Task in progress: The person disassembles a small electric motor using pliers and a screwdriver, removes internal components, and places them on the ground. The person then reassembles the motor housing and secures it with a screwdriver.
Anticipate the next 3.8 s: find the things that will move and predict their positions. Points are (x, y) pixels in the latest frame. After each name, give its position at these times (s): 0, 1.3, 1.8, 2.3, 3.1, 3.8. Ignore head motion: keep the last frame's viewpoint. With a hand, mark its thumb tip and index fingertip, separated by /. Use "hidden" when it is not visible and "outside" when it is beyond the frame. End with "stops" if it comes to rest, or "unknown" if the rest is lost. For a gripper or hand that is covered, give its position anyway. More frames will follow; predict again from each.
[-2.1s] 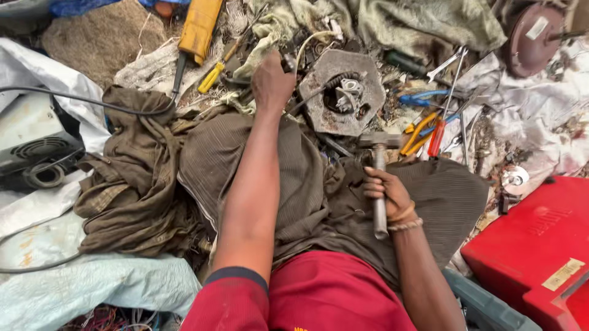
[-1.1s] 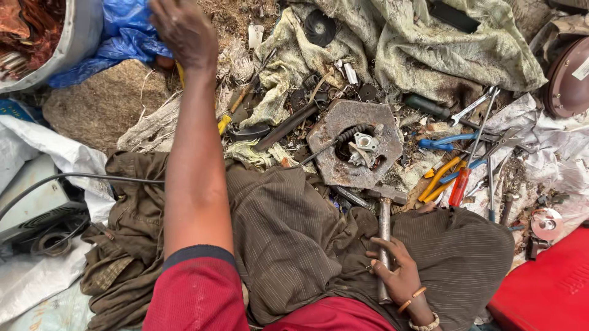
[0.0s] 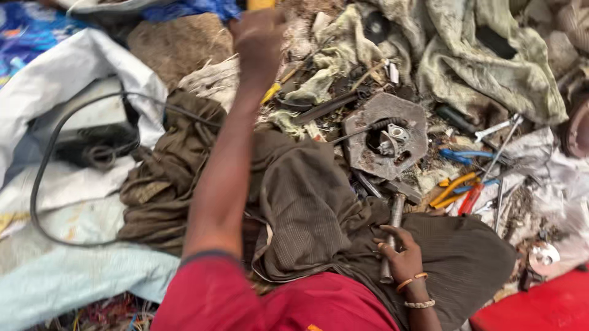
small silver metal motor housing: (394, 140) (386, 185) (414, 204) (420, 216) (422, 213) (415, 220)
short black cable with ribbed boot and cap: (359, 131) (374, 155) (403, 169) hidden hidden hidden
left hand: (278, 25)/(281, 23) (308, 251)/(321, 208) (223, 269)/(215, 256) (392, 208)/(408, 178) (381, 206)/(396, 192) (385, 191)/(373, 198)
right hand: (382, 246)/(382, 228) (406, 174)/(386, 164) (415, 208)/(410, 174) (382, 212)/(424, 183) (414, 213)/(414, 184) (393, 236)/(422, 190)

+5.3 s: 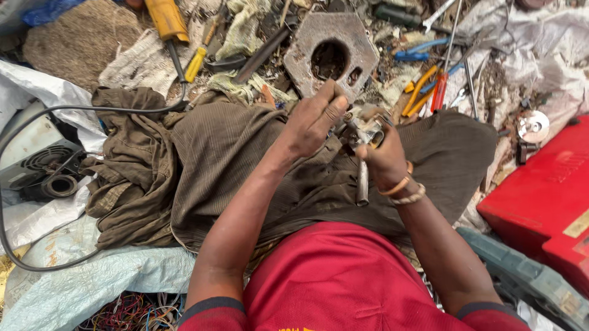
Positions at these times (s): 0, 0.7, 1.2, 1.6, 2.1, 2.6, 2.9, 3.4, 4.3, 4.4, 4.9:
small silver metal motor housing: (362, 128) (348, 123) (321, 109) (295, 94) (311, 82) (313, 91) (309, 99) (320, 105) (304, 72) (299, 67) (299, 66)
blue-handled cutting pliers: (454, 69) (454, 69) (454, 69) (454, 69) (488, 69) (448, 85) (363, 122) (357, 115) (302, 88) (304, 83) (320, 89)
left hand: (342, 100)/(340, 106) (328, 79)/(318, 80) (325, 87)/(319, 74) (294, 96)/(285, 60) (317, 100)/(311, 57) (307, 87)/(323, 61) (297, 76)/(324, 66) (308, 78)/(332, 71) (278, 51)/(290, 49) (279, 43)/(293, 42) (277, 50)/(283, 37)
right hand: (353, 145)/(361, 106) (363, 123)/(363, 111) (375, 124)/(387, 96) (435, 75)/(446, 84) (498, 55)/(516, 50) (455, 106)/(457, 86) (359, 150)/(361, 108) (375, 136)/(376, 95) (313, 112)/(328, 82) (313, 123)/(324, 88) (328, 127)/(339, 90)

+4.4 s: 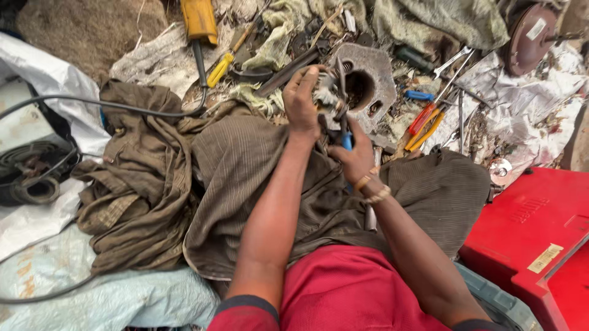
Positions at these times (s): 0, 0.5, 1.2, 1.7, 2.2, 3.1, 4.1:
small silver metal motor housing: (327, 94) (329, 93) (332, 95) (334, 97) (337, 96) (336, 97) (341, 100)
blue-handled cutting pliers: (344, 115) (358, 123) (368, 136) (364, 154) (371, 156) (371, 133) (365, 143)
left hand: (313, 68)/(324, 69) (313, 75)/(316, 63) (316, 82)/(321, 68) (324, 79)/(336, 75) (328, 84)/(336, 75) (329, 89)/(332, 80) (345, 93)/(339, 88)
right hand: (329, 149)/(342, 116) (343, 154)/(356, 120) (357, 167)/(367, 134) (358, 192)/(341, 158) (357, 185)/(366, 139) (364, 151)/(381, 121) (352, 161)/(373, 124)

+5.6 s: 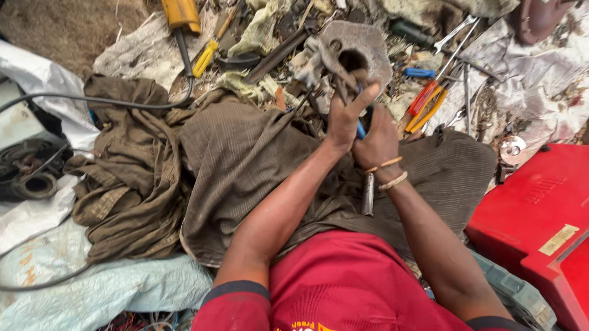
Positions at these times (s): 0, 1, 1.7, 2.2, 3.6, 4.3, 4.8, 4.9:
small silver metal motor housing: (313, 63) (345, 70) (345, 68) (356, 49) (316, 77) (321, 76) (329, 74) (331, 71)
blue-handled cutting pliers: (350, 103) (370, 105) (364, 115) (373, 110) (355, 130) (353, 132) (355, 118) (356, 118)
short black cable with ribbed boot and cap: (302, 101) hidden (316, 92) hidden hidden hidden (316, 100) (318, 99)
left hand: (368, 93)/(365, 82) (360, 94)/(344, 53) (355, 113)/(341, 112) (345, 114)/(348, 126) (339, 71)/(314, 60) (343, 73)/(327, 59) (377, 130)/(361, 132) (376, 129)/(363, 129)
right hand: (353, 129)/(372, 101) (364, 132)/(364, 126) (366, 119)/(364, 135) (369, 129)/(355, 128) (342, 161)/(352, 123) (343, 167)/(344, 151) (350, 155)/(347, 145) (349, 158)/(346, 147)

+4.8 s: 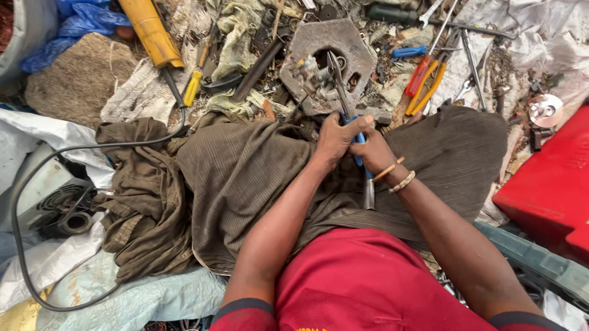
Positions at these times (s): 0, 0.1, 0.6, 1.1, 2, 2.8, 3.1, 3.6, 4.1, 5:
small silver metal motor housing: (316, 74) (317, 70) (311, 72) (305, 70) (289, 66) (350, 82) (363, 107) (295, 117) (241, 82) (252, 79)
blue-handled cutting pliers: (348, 112) (349, 112) (350, 113) (391, 116) (390, 89) (409, 89) stops
short black cable with ribbed boot and cap: (299, 104) (301, 102) (341, 82) (341, 82) (341, 82) (341, 82) (341, 82) (341, 82) (336, 64) (325, 100)
left hand: (369, 121)/(357, 125) (368, 119)/(359, 121) (372, 124)/(359, 125) (319, 82)/(285, 50) (313, 72)/(271, 45) (351, 116)/(330, 48) (355, 141)/(342, 76) (291, 109)/(297, 98) (261, 78)/(215, 73) (267, 128)/(264, 125)
right hand: (352, 149)/(349, 140) (352, 153)/(348, 141) (359, 150)/(355, 144) (385, 139)/(371, 123) (396, 57)/(398, 54) (389, 94)/(376, 75) (380, 116)/(370, 83) (355, 120)/(358, 90) (367, 71)/(363, 68) (395, 121)/(371, 92)

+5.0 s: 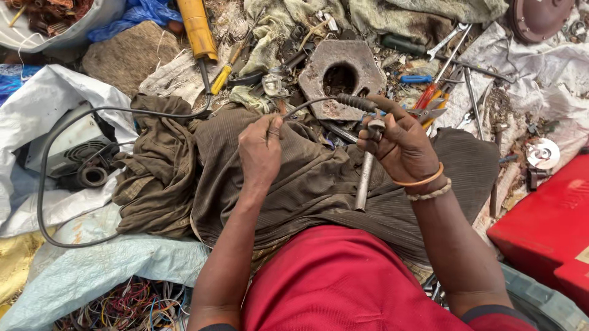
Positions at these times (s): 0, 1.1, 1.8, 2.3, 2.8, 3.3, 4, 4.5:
small silver metal motor housing: (274, 85) (274, 85) (274, 85) (274, 85) (274, 85) (274, 85) (291, 82) (331, 96)
short black cable with ribbed boot and cap: (333, 98) (240, 176) (2, 178) outside outside hidden hidden hidden
left hand: (279, 119)/(277, 117) (228, 195)/(232, 185) (6, 184)/(2, 193) (10, 156)/(3, 151) (54, 155)/(54, 154) unknown
right hand: (392, 123)/(374, 99) (309, 167)/(316, 147) (338, 149)/(337, 144) (343, 146)/(342, 142) (347, 153)/(346, 150) (371, 121)/(373, 121) (368, 140)/(367, 137) (352, 104)/(357, 86)

